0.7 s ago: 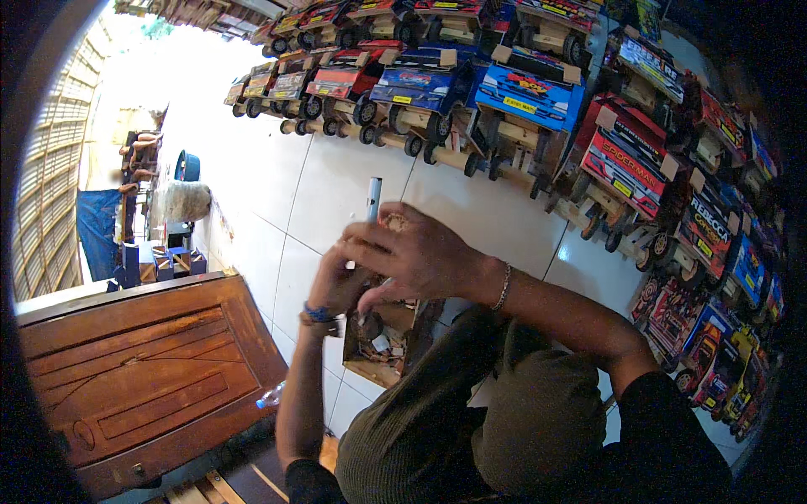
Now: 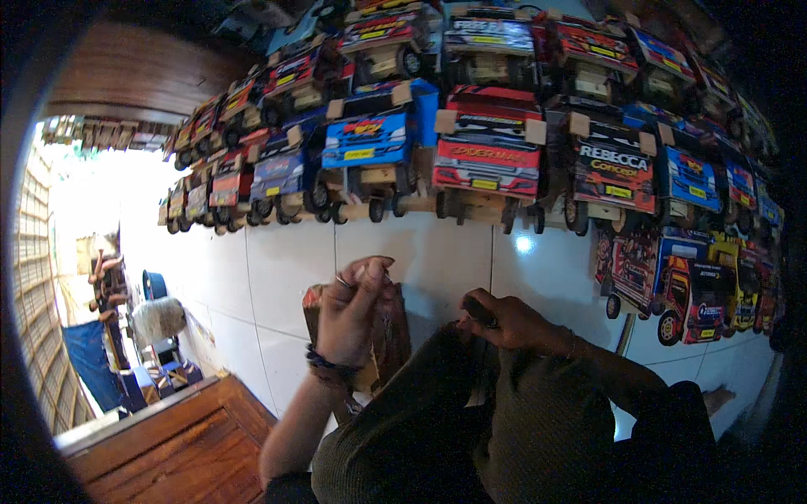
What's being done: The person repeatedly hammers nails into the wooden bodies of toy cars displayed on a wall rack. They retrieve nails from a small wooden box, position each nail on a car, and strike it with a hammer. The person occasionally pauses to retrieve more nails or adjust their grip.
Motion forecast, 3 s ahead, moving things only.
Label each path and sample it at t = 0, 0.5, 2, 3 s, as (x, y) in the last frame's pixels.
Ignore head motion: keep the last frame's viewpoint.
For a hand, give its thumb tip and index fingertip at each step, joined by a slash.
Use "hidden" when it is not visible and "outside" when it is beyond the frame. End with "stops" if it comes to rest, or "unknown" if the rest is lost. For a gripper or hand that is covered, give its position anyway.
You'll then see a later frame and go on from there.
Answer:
dark metal pliers-like hand tool: (479, 311) (484, 263) (493, 268) hidden
left hand: (374, 269)/(386, 262) (444, 261)/(436, 251) (456, 247)/(469, 243) (396, 287)/(381, 270)
right hand: (467, 326)/(469, 306) (473, 278)/(485, 267) (483, 292)/(489, 301) (363, 352)/(369, 344)

